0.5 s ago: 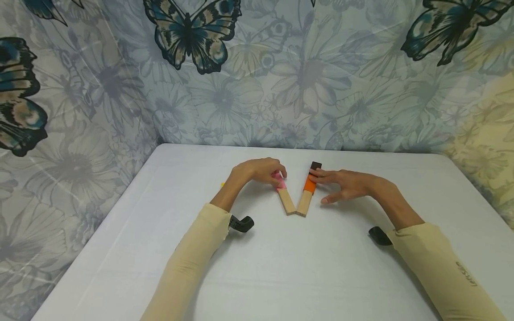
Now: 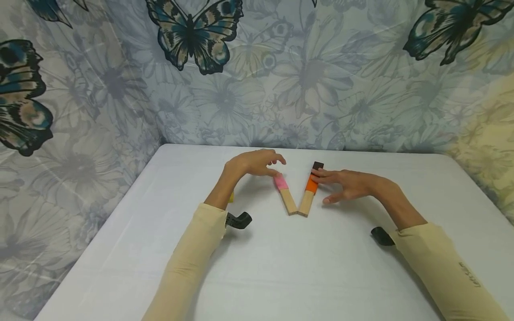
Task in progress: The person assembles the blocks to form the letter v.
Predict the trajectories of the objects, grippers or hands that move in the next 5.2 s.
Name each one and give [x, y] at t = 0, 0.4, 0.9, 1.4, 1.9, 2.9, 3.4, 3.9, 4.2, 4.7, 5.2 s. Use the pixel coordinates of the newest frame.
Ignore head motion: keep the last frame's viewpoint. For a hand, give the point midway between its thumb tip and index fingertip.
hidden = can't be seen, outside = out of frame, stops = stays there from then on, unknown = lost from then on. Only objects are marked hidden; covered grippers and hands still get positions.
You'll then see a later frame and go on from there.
yellow block: [231, 198] [231, 198] [231, 198] [232, 193] [233, 192] [271, 164] [278, 160] [277, 164] stops
left hand: [288, 171] [275, 172] [248, 190] [239, 198] [239, 197] [275, 169] [283, 165] [283, 161] [283, 164] stops

